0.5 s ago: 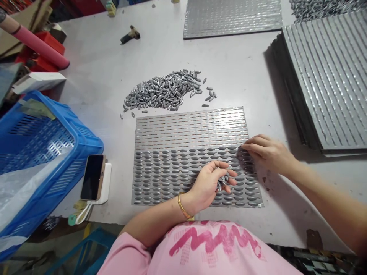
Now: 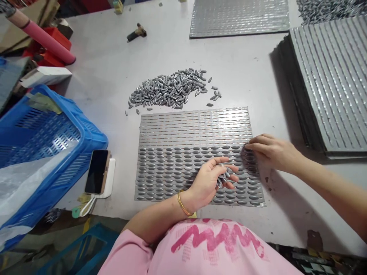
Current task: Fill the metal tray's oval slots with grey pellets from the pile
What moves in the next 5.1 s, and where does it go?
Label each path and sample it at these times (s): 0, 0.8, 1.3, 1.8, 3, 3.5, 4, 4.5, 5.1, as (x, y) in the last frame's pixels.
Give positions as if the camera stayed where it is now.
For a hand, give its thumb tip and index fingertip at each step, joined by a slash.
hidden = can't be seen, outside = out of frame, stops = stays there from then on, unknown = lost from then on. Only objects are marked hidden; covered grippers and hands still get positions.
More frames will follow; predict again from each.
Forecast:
handful of grey pellets: (224, 176) (153, 188) (124, 173) (118, 167) (121, 166) (120, 164) (125, 166) (124, 166) (122, 166)
grey oval pellet: hidden (164, 181) (138, 160) (142, 151) hidden hidden hidden hidden hidden
grey oval pellet: hidden hidden hidden hidden (131, 154) (123, 155) (138, 146) (141, 148) (143, 148)
left hand: (227, 169)/(228, 162) (158, 182)/(163, 179) (120, 163)/(125, 162) (115, 159)/(119, 153) (124, 159)/(127, 156) (123, 158)/(127, 156) (120, 157)/(127, 153) (121, 156)/(124, 156) (119, 156)/(124, 155)
right hand: (254, 149)/(246, 149) (164, 183)/(170, 177) (137, 165)/(143, 162) (144, 151)/(146, 152) (137, 152)/(139, 151) (124, 161)/(125, 156) (140, 149)/(139, 148) (143, 148)/(145, 150) (144, 149)/(147, 149)

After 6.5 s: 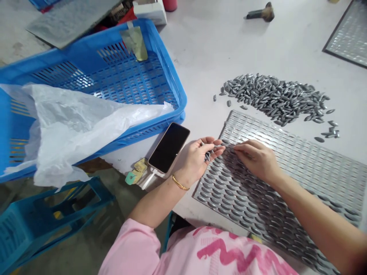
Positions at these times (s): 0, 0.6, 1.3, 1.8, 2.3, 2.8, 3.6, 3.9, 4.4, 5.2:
handful of grey pellets: (208, 155) (210, 157) (210, 157) (212, 160) (207, 155) (209, 156) (214, 159) (213, 161) (215, 160) (210, 157)
grey oval pellet: hidden hidden hidden (227, 149) (240, 144) (233, 145) (233, 143) hidden hidden hidden
grey oval pellet: hidden hidden hidden hidden hidden hidden hidden (226, 147) (231, 145) (241, 152)
left hand: (216, 146)/(214, 142) (216, 150)/(218, 142) (215, 147)/(217, 142) (228, 151)/(223, 151) (215, 149)/(215, 142) (217, 141)/(213, 144) (225, 147)/(223, 145) (227, 147)/(220, 150) (222, 148)/(223, 146) (219, 141)/(219, 141)
right hand: (239, 151)/(233, 151) (237, 152)/(231, 151) (221, 150)/(215, 148) (230, 153)/(229, 148) (245, 148)/(242, 147) (238, 148)/(233, 148) (237, 146)/(234, 147) (230, 152)/(227, 148) (243, 152)/(235, 149) (248, 158)/(241, 156)

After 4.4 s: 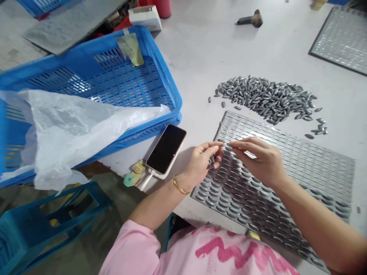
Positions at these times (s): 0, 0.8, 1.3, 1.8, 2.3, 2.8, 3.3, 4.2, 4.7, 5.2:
handful of grey pellets: (211, 160) (206, 157) (210, 161) (209, 157) (205, 157) (208, 159) (214, 163) (205, 155) (204, 154) (207, 159)
grey oval pellet: (226, 144) (236, 151) hidden hidden hidden hidden hidden hidden hidden hidden
grey oval pellet: hidden hidden (229, 146) (237, 145) (236, 147) (237, 146) hidden hidden hidden hidden
grey oval pellet: hidden hidden hidden hidden hidden hidden (228, 153) (244, 154) stops
left hand: (218, 147)/(218, 146) (214, 141)/(215, 141) (225, 149)/(219, 152) (217, 149)/(216, 145) (213, 141)/(211, 144) (218, 148)/(220, 144) (231, 155)/(225, 153) (211, 146)/(209, 141) (211, 146)/(212, 141) (219, 148)/(219, 143)
right hand: (237, 151)/(229, 148) (243, 157)/(237, 155) (237, 153)/(231, 149) (241, 151)/(238, 150) (244, 152)/(238, 152) (245, 151)/(240, 151) (229, 158)/(227, 153) (251, 158)/(246, 157) stops

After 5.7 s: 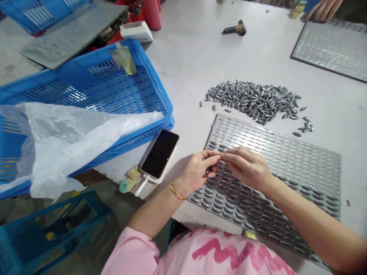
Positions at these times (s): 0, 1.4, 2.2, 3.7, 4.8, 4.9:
handful of grey pellets: (208, 168) (205, 160) (228, 177) (231, 167) (242, 178) (244, 179)
grey oval pellet: (221, 155) (239, 151) hidden hidden hidden hidden
left hand: (222, 157)/(221, 157) (207, 146)/(210, 147) (229, 154)/(245, 163) (234, 156)/(231, 154) (242, 158)/(255, 166) (247, 161)/(256, 166)
right hand: (229, 160)/(223, 159) (245, 155)/(243, 158) (238, 171)/(230, 172) (256, 162)/(250, 161) (250, 173)/(246, 175) (256, 173)/(252, 173)

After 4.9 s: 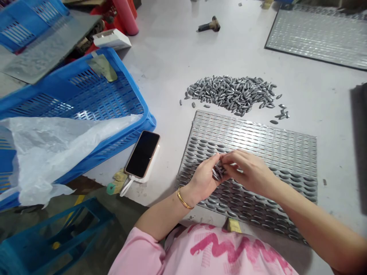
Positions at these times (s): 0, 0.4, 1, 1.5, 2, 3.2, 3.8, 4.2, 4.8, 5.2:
grey oval pellet: (221, 160) (235, 149) (228, 148) (227, 148) (227, 146) hidden hidden hidden hidden hidden
grey oval pellet: hidden hidden hidden hidden hidden (235, 165) (241, 153) (238, 153) stops
left hand: (219, 154)/(228, 157) (221, 159)/(224, 157) (219, 159)/(221, 156) (219, 159)/(221, 156) (219, 159)/(221, 156) (237, 167)/(234, 170) (230, 162)/(229, 162) (227, 162)/(228, 162) (227, 161)/(227, 161) (217, 152)/(226, 157)
right hand: (228, 165)/(225, 165) (239, 150)/(239, 151) (235, 152)/(228, 151) (233, 150)/(230, 149) (234, 150)/(230, 151) (241, 171)/(235, 169) (250, 159)/(242, 157) (245, 158)/(238, 155) stops

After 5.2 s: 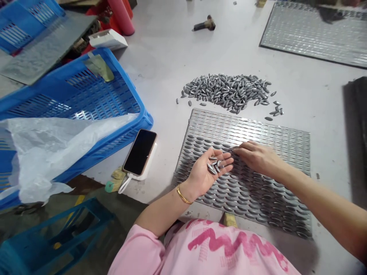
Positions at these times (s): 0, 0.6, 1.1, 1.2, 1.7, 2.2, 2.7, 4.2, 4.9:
handful of grey pellets: (214, 165) (219, 173) (224, 178) (224, 179) (226, 180) (209, 163) (212, 167) (240, 183) (230, 182)
grey oval pellet: hidden hidden hidden hidden (237, 167) (234, 147) (233, 147) hidden hidden
grey oval pellet: hidden hidden hidden hidden hidden hidden hidden (255, 167) (243, 151)
left hand: (212, 149)/(221, 154) (217, 149)/(232, 157) (231, 160)/(237, 164) (237, 165)/(238, 166) (240, 167)/(234, 171) (210, 153)/(215, 149) (218, 152)/(219, 154) (250, 165)/(247, 169) (231, 161)/(235, 172)
right hand: (240, 154)/(233, 153) (223, 163)/(220, 165) (234, 165)/(226, 164) (239, 166)/(228, 162) (245, 170)/(239, 169) (240, 149)/(235, 150) (240, 151)/(233, 150) (266, 171)/(259, 169) (248, 154)/(245, 155)

